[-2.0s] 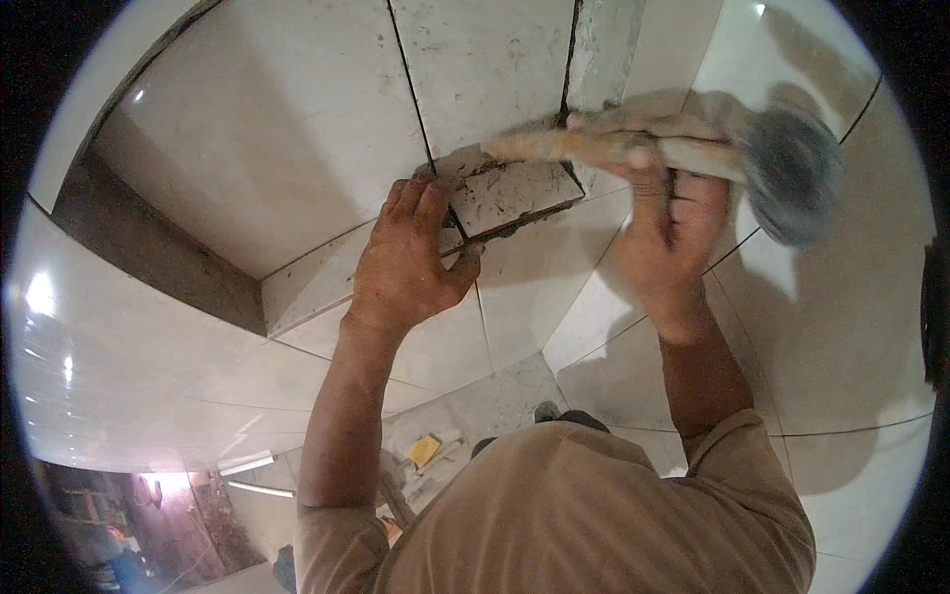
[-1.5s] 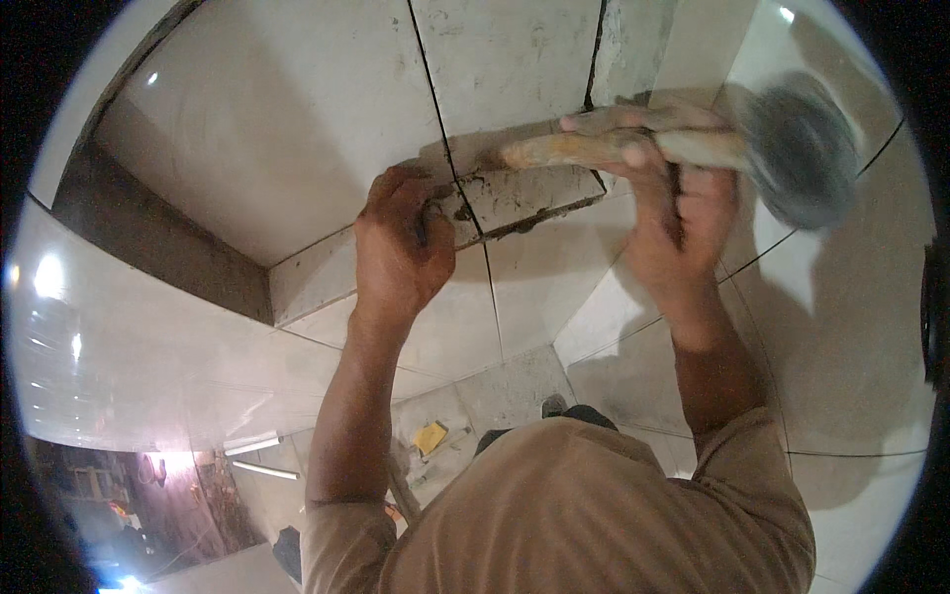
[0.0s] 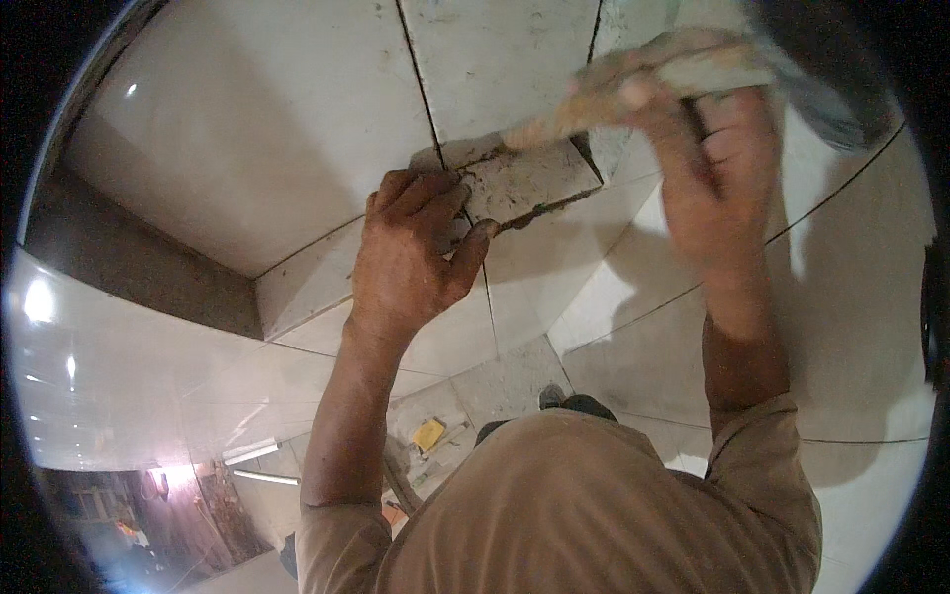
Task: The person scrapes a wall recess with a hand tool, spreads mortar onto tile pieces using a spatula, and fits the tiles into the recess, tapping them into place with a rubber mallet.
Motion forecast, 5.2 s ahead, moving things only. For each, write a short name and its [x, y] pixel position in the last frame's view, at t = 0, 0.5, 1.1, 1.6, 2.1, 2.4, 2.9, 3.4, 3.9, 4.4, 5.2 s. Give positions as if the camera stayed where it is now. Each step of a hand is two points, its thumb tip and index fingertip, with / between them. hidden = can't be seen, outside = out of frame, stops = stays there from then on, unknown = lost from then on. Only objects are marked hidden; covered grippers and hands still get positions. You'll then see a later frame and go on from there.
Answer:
rubber mallet with wooden handle: [735, 65] [698, 35] outside [806, 85] [873, 215] [817, 234] [832, 308] [807, 293] [811, 274] [774, 204] [682, 204]
left hand: [475, 227]/[463, 191] [487, 236]/[463, 192] [496, 135]/[475, 57] [460, 102]/[466, 11] [444, 100]/[447, 23] [439, 88]/[443, 5] [436, 102]/[447, 14] [437, 122]/[420, 32] [447, 128]/[417, 48] [452, 184]/[461, 130] [418, 57]/outside
right hand: [635, 94]/[627, 68] [636, 69]/[641, 65] outside [703, 53]/[703, 53] [784, 133]/[794, 116] [725, 160]/[746, 138] [778, 275]/[796, 246] [750, 254]/[769, 230] [755, 244]/[765, 218] [738, 211]/[740, 177] [650, 222]/[655, 200]

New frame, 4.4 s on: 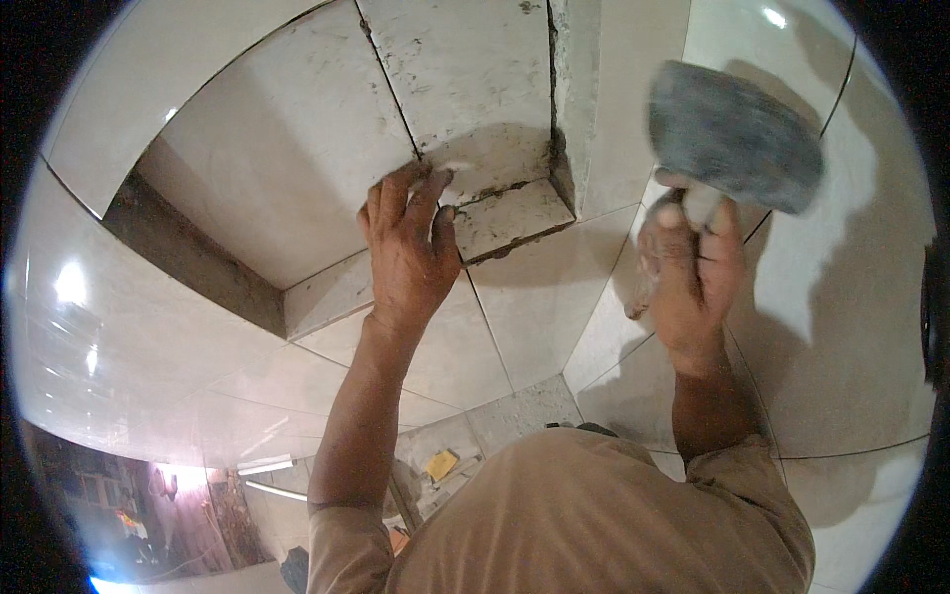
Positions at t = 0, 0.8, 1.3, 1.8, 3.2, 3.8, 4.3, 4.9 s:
rubber mallet with wooden handle: [704, 200] [638, 221] [698, 215] [615, 347] [670, 266] [612, 200] [607, 192] [578, 150]
small rectangular tile piece: [511, 218] [511, 218] [511, 218] [511, 218] [517, 218] [520, 215] [524, 201] [478, 193]
left hand: [443, 215]/[446, 172] [403, 118]/[387, 70] [391, 107]/[388, 66] [384, 115]/[393, 68] [481, 245]/[472, 200] [482, 250]/[482, 222] [453, 235]/[470, 197] [425, 199]/[426, 179]
right hand: [665, 212]/[670, 183] [608, 239]/[614, 220] [648, 212]/[633, 185] [574, 259]/[576, 271] [645, 262]/[648, 257] [584, 213]/[597, 197] [583, 203]/[595, 191] [548, 165]/[557, 145]

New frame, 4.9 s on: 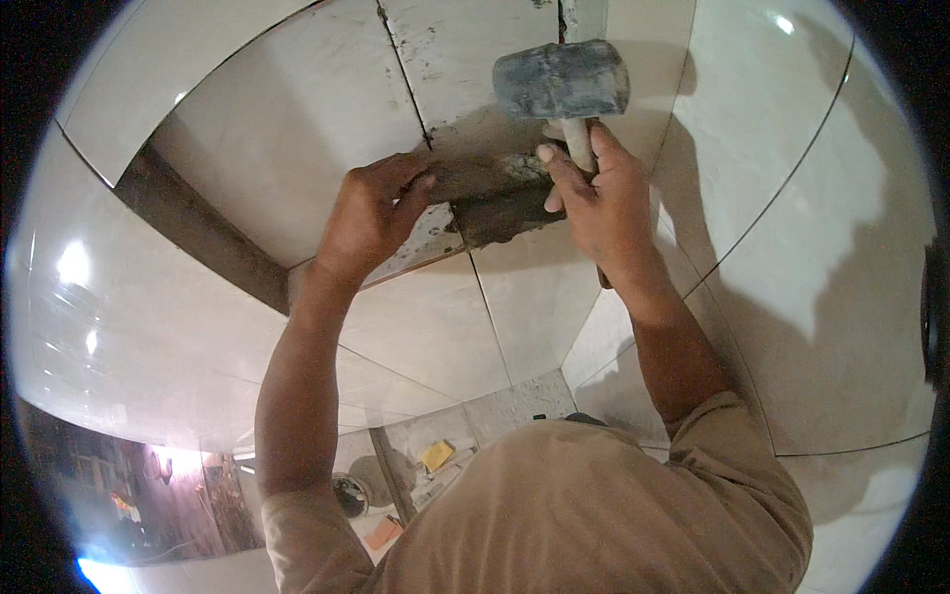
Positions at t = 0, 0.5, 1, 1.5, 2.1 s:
rubber mallet with wooden handle: [576, 137] [603, 161] [614, 178] [604, 220] [617, 220]
small rectangular tile piece: [478, 174] [357, 230] [350, 225] [307, 235] [307, 235]
left hand: [427, 178]/[429, 161] [310, 247]/[310, 233] [301, 236]/[298, 219] [430, 76]/[371, 25] [424, 35]/[394, 12]
right hand: [547, 149]/[556, 131] [563, 173]/[569, 163] [577, 191]/[583, 182] [573, 230]/[585, 226] [586, 236]/[592, 232]

